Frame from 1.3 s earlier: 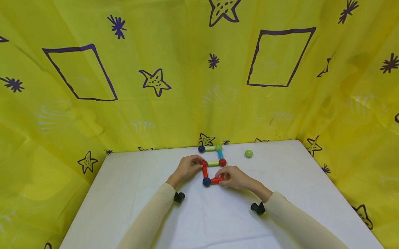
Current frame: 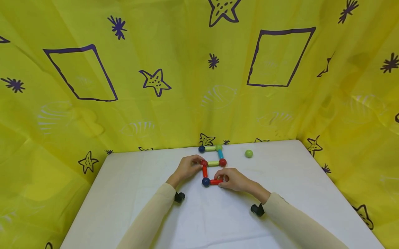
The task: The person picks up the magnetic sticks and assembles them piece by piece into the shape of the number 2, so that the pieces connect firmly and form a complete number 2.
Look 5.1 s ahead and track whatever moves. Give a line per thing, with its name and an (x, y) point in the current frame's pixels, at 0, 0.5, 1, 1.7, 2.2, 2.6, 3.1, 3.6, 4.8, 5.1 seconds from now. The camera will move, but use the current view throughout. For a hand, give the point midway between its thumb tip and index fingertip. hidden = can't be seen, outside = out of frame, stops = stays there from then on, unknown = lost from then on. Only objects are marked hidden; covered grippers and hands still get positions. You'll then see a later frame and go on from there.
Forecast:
light green magnetic ball: (249, 154) (249, 154) (249, 154) (249, 154) (248, 154) (248, 154) (248, 154) (248, 154) (244, 157) (241, 161)
right hand: (220, 183) (225, 179) (239, 165) (250, 151) (252, 154) (251, 154) (251, 154) (251, 154) (247, 157) (244, 162)

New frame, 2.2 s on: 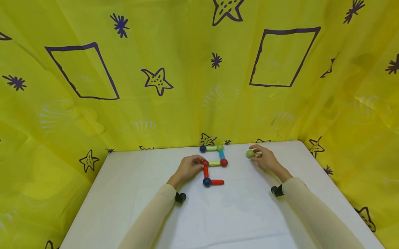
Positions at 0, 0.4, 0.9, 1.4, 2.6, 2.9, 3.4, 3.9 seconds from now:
light green magnetic ball: (250, 154) (250, 155) (250, 155) (250, 154) (246, 157) (243, 161) (233, 173) (230, 178)
right hand: (253, 154) (252, 155) (252, 155) (253, 155) (249, 158) (245, 162) (235, 174) (233, 179)

